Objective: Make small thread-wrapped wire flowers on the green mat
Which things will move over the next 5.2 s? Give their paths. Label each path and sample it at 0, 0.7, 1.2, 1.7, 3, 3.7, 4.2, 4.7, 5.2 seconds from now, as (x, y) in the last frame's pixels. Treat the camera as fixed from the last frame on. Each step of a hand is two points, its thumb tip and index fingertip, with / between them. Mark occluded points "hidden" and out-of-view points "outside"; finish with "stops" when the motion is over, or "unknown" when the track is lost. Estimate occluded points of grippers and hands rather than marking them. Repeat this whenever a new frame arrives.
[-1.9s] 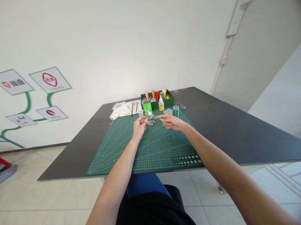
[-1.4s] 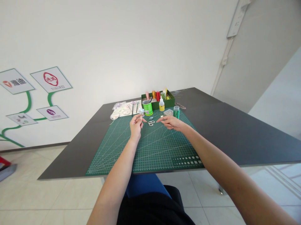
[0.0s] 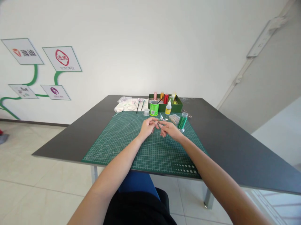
wire flower with pale blue petals: (160, 119) (158, 122) (164, 127) (168, 131) (165, 123) (163, 121) (162, 120) stops
left hand: (159, 122)/(159, 122) (155, 123)/(158, 124) (159, 128)/(162, 129) (162, 132)/(165, 133) (162, 125)/(163, 126) (160, 124)/(161, 124) (159, 123)/(160, 123) stops
right hand: (158, 125)/(155, 125) (161, 127)/(156, 128) (165, 125)/(161, 127) (169, 119)/(166, 120) (164, 123)/(163, 125) (164, 123)/(161, 125) (163, 124)/(160, 126) (163, 126)/(159, 127) (163, 127)/(159, 128)

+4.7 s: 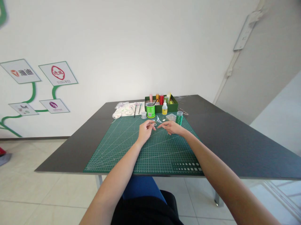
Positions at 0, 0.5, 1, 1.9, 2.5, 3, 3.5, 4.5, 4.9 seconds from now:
wire flower with pale blue petals: (158, 121) (157, 121) (157, 121) (156, 121) (156, 121) (158, 124) (162, 128) (163, 128) (161, 126)
left hand: (155, 123)/(155, 123) (155, 123)/(156, 123) (155, 123)/(156, 123) (154, 123)/(154, 122) (153, 123)/(154, 123) (154, 126)/(156, 126) (157, 129)/(160, 129) (159, 127)/(161, 128) (156, 126)/(158, 126)

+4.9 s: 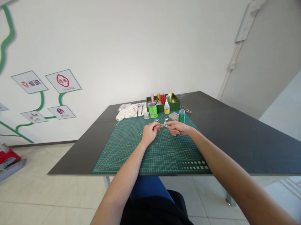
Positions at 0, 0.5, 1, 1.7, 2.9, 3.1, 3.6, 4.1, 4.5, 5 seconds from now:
wire flower with pale blue petals: (164, 125) (161, 121) (155, 117) (152, 117) (163, 129) (166, 131) (170, 134) (167, 125) (159, 118) (156, 117)
left hand: (159, 126)/(161, 126) (159, 124)/(159, 124) (154, 121)/(154, 121) (150, 121)/(151, 121) (158, 130)/(161, 130) (161, 131)/(164, 132) (165, 133)/(168, 133) (163, 127)/(163, 126) (157, 122)/(156, 121) (155, 122)/(155, 120)
right hand: (165, 127)/(162, 129) (165, 126)/(159, 127) (167, 123)/(160, 121) (165, 132)/(160, 135) (165, 123)/(161, 126) (167, 120)/(163, 123) (168, 117)/(165, 119) (166, 121)/(164, 122) (165, 125)/(162, 126) (165, 123)/(162, 124)

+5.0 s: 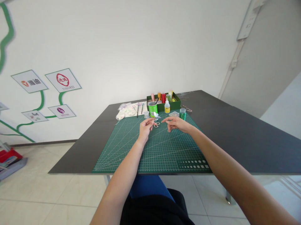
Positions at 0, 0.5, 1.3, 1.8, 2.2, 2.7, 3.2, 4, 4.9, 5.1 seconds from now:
right hand: (165, 122)/(162, 123) (161, 125)/(158, 116) (161, 122)/(158, 125) (163, 120)/(163, 123) (160, 125)/(161, 112) (160, 124)/(156, 123) stops

